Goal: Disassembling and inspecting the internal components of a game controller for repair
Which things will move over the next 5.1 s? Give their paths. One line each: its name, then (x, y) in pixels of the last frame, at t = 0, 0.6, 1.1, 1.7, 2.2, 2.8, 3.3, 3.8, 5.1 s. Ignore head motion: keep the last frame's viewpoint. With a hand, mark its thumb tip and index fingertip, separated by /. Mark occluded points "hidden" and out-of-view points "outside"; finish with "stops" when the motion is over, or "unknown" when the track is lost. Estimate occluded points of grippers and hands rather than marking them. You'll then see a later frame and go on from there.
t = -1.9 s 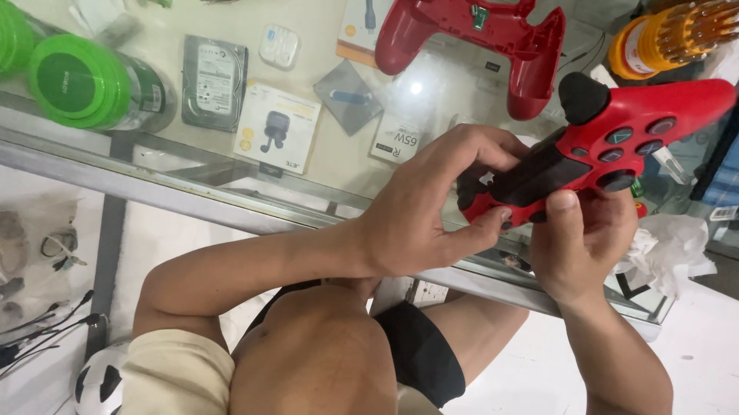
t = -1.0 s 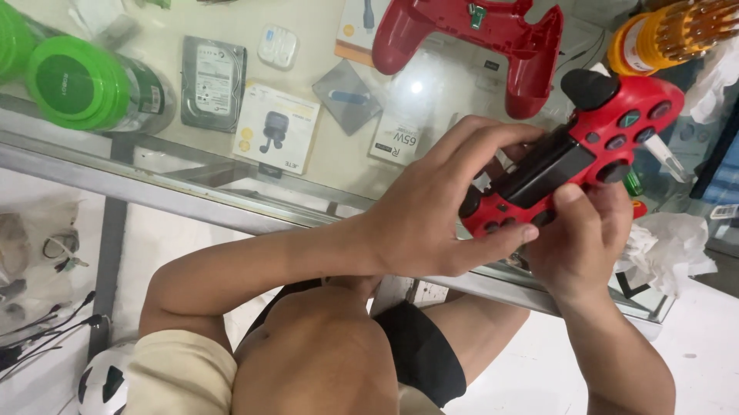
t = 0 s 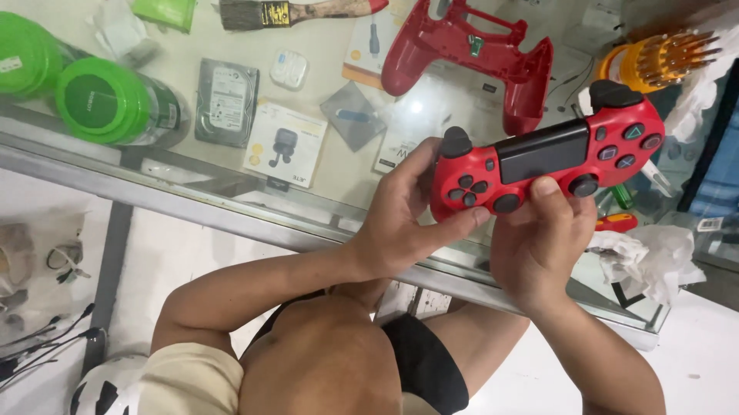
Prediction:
red game controller with exposed internals: (547, 165) (538, 169) (541, 178) (542, 200) (508, 231) (506, 188) (506, 192) (504, 198) (449, 270)
left hand: (485, 214)/(465, 180) (489, 228)/(468, 183) (491, 229)/(482, 167) (473, 219)/(443, 113) (500, 275)/(509, 189) (471, 225)/(487, 157) (475, 225)/(485, 145) (475, 236)/(478, 155) (453, 297)/(444, 252)
right hand: (542, 180)/(546, 154) (537, 188)/(543, 160) (537, 197)/(545, 183) (514, 222)/(569, 193) (508, 252)/(497, 251) (536, 223)/(581, 190) (512, 209)/(537, 189) (519, 213)/(530, 178) (516, 265)/(483, 265)

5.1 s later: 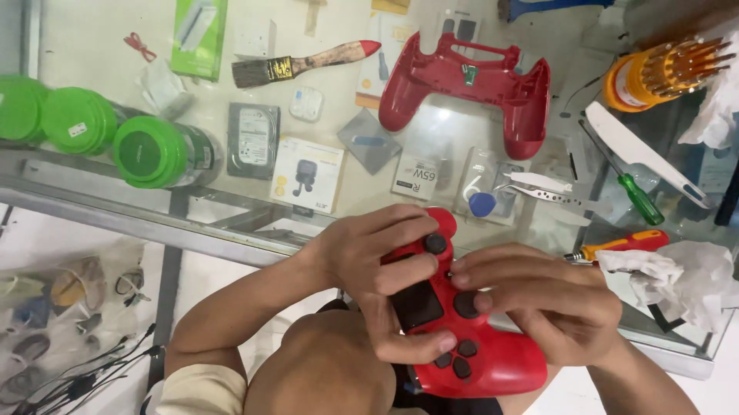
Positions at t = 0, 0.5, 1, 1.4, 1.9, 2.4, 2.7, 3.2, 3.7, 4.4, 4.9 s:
red game controller with exposed internals: (445, 305) (449, 307) (452, 297) (488, 256) (502, 223) (488, 199) (478, 202) (476, 208) (483, 240) (525, 303) (587, 260)
left hand: (451, 331)/(436, 290) (464, 341)/(445, 298) (477, 330)/(449, 287) (481, 262)/(517, 261) (470, 240)/(484, 195) (462, 215)/(481, 143) (451, 215)/(478, 145) (459, 224)/(492, 155) (444, 226)/(502, 170) (461, 286)/(526, 241) (537, 296)/(573, 231)
right hand: (511, 300)/(480, 298) (495, 315)/(466, 288) (523, 330)/(497, 285) (505, 306)/(550, 243) (502, 243)/(589, 196) (508, 252)/(604, 186) (508, 245)/(589, 189) (480, 234)/(555, 173) (518, 230)/(520, 184) (516, 276)/(491, 232) (523, 278)/(529, 235)

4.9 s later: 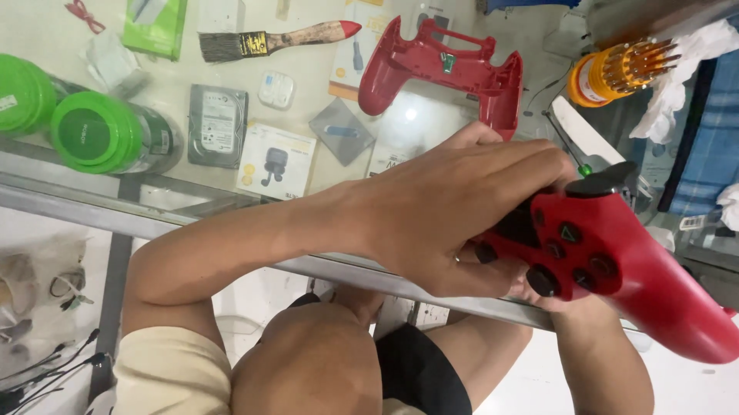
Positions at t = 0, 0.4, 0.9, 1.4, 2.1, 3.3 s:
red game controller with exposed internals: (560, 240) (565, 239) (566, 223) (497, 192) (478, 203) (471, 216)
left hand: (519, 272)/(553, 208) (520, 264)/(547, 219) (522, 255)/(540, 208) (472, 224)/(453, 197) (461, 232)/(457, 194) (454, 240)/(452, 205)
right hand: (498, 262)/(503, 221) (495, 202)/(499, 189) (525, 220)/(524, 223) (613, 205)/(632, 151) (515, 239)/(487, 147) (498, 221)/(480, 164)

